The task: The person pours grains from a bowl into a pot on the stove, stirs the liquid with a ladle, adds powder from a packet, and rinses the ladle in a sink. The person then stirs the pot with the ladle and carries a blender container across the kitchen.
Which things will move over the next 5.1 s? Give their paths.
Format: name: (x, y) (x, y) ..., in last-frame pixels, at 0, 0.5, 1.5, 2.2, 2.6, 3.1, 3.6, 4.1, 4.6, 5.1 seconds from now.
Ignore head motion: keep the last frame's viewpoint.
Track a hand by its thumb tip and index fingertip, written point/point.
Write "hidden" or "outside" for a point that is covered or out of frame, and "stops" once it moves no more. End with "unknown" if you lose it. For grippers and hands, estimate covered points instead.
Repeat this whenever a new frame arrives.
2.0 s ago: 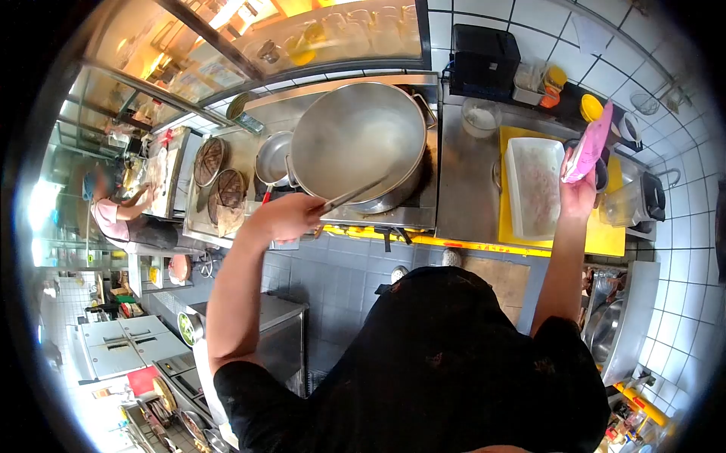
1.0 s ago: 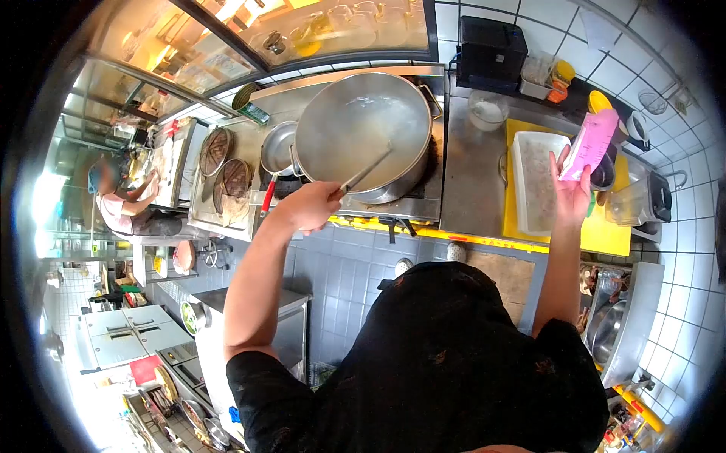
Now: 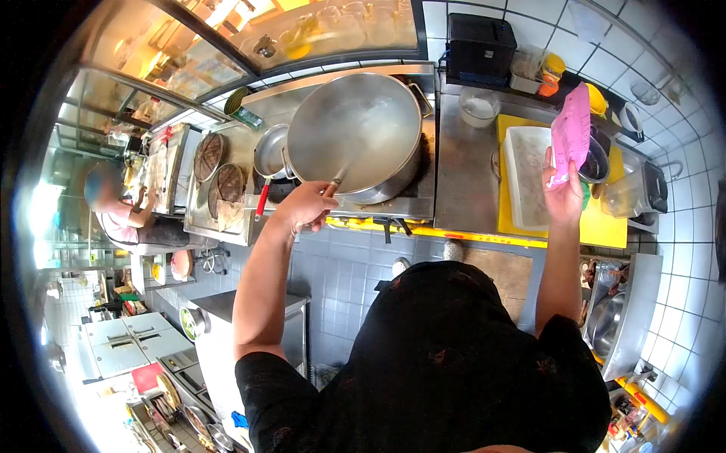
large steel ladle with wooden handle: (344, 172) (351, 179) (326, 182) (357, 213) (355, 218) (357, 210) (358, 204) (365, 202) (344, 194) (349, 218)
pink powder packet: (571, 134) (564, 128) (477, 91) (418, 97) (421, 101) (440, 93) (464, 117) (497, 151) (561, 257) (572, 245)
left hand: (335, 203)/(338, 195) (325, 220)/(333, 212) (329, 271)/(315, 241) (348, 305)/(349, 268) (347, 305)/(349, 268) (343, 302)/(349, 265) (343, 292)/(349, 257) (339, 293)/(344, 255) (337, 278)/(332, 243) (359, 288)/(346, 260)
right hand: (573, 163)/(565, 145) (574, 158)/(559, 140) (496, 117)/(489, 107) (434, 114)/(442, 97) (436, 117)/(439, 103) (454, 111)/(450, 106) (482, 135)/(463, 131) (518, 176)/(494, 168) (564, 279)/(548, 266) (579, 266)/(562, 256)

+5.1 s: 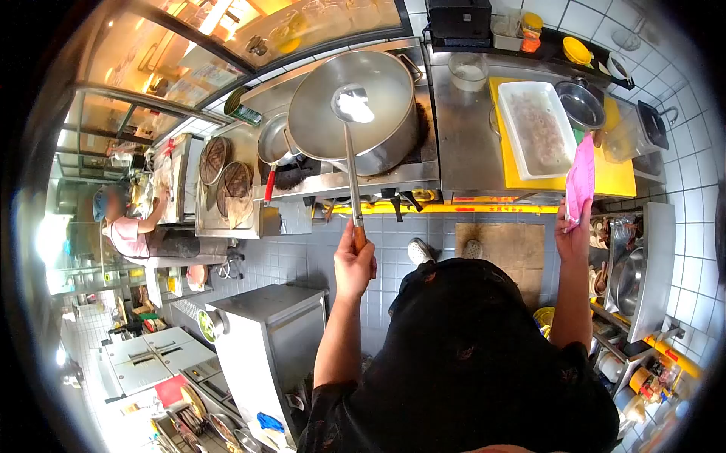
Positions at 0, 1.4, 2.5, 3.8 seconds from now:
large steel ladle with wooden handle: (353, 176) (351, 174) (327, 174) (562, 166)
pink powder packet: (580, 180) (578, 166) (550, 187) (614, 183)
left hand: (371, 245)/(354, 219) (372, 249)/(355, 222) (337, 249)/(325, 222) (554, 261)/(553, 227)
right hand: (590, 200)/(572, 193) (589, 190)/(570, 182) (558, 208)/(538, 200) (618, 199)/(610, 195)

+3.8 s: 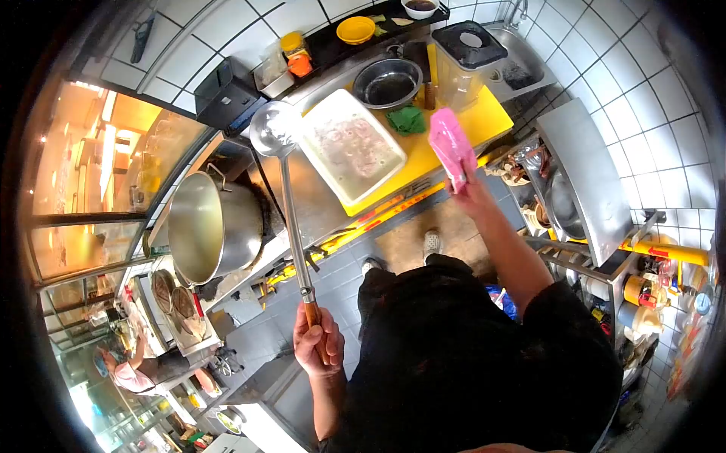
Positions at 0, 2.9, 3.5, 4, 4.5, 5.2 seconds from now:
large steel ladle with wooden handle: (294, 232) (319, 173) (524, 89) (511, 63) (511, 60) (516, 55)
left hand: (316, 328)/(310, 294) (286, 296)/(287, 249) (502, 133)/(500, 128) (531, 86)/(525, 83) (529, 78)/(524, 77) (533, 72)/(530, 71)

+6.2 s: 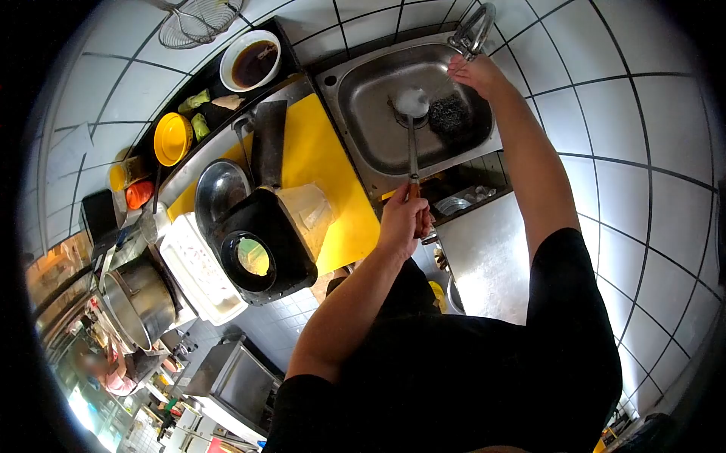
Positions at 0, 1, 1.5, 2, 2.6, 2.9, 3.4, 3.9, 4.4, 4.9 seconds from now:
large steel ladle with wooden handle: (413, 153) (399, 141) (417, 148) (405, 147) (379, 146) (390, 166) (386, 185) (361, 288) (352, 372) (294, 404)
left hand: (426, 199)/(424, 188) (405, 206)/(393, 174) (419, 204)/(416, 193) (416, 211)/(412, 190) (390, 215)/(374, 190) (388, 229)/(373, 199) (383, 248)/(375, 215) (361, 339)/(362, 306) (328, 405)/(329, 375) (300, 447)/(289, 427)
right hand: (453, 55)/(449, 60) (448, 57)/(445, 62) (455, 61)/(453, 67) (468, 41)/(463, 42) (475, 40)/(467, 40) (493, 39)/(483, 39) (505, 124)/(508, 106) (407, 335)/(411, 325) (407, 355)/(419, 345) (392, 330)/(395, 316)

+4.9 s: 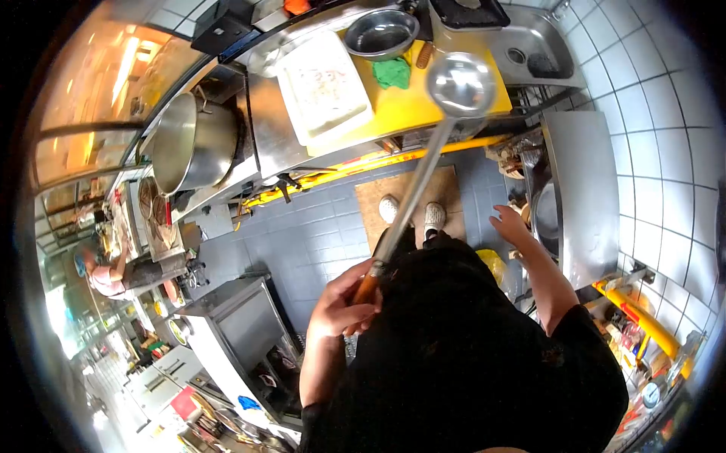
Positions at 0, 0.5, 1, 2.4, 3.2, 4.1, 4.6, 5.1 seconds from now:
large steel ladle with wooden handle: (417, 187) (240, 225) (169, 218) (174, 175) (172, 152) (166, 175) (165, 158) (140, 187)
dark metal bowl: (381, 34) (381, 34) (385, 30) (594, 184) stops
small ladle with yellow handle: (404, 18) (404, 18) (404, 18) (404, 18) (404, 18) (404, 18) (399, 30) (342, 60)
cleaver with wooden handle: (425, 48) (425, 48) (425, 48) (425, 48) (424, 25) stops
left hand: (373, 307)/(374, 256) (287, 335)/(269, 294) (196, 286)/(190, 258) (160, 209)/(165, 196) (172, 171)/(175, 176) (165, 197)/(166, 196) (155, 191)/(159, 181) (128, 211)/(131, 207)
right hand: (491, 218)/(495, 206) (399, 73)/(401, 76) (403, 35)/(404, 44) (564, 197)/(573, 203) (408, 56)/(415, 49) (401, 43)/(418, 48) (395, 49)/(409, 45) (339, 94)/(351, 88)

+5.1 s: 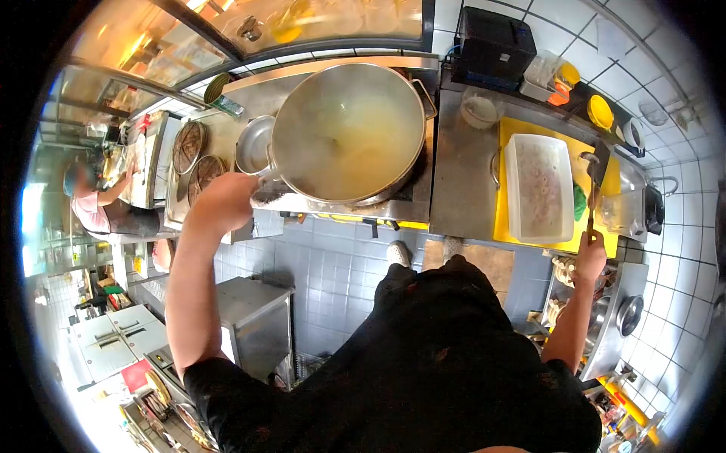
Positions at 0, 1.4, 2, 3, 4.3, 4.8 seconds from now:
large steel ladle with wooden handle: (289, 170) (370, 189) (369, 198) (359, 198) (356, 195) (343, 199)
small ladle with yellow handle: (592, 202) (482, 148) (423, 139) (431, 147) (420, 136) (448, 147)
left hand: (243, 197)/(250, 192) (362, 269)/(351, 244) (367, 285)/(356, 261) (367, 283)/(353, 259) (364, 282)/(350, 259) (356, 281)/(340, 259)
right hand: (586, 233)/(591, 232) (514, 197)/(517, 175) (477, 159)/(453, 143) (478, 181)/(466, 159) (467, 176)/(458, 153) (490, 183)/(482, 161)

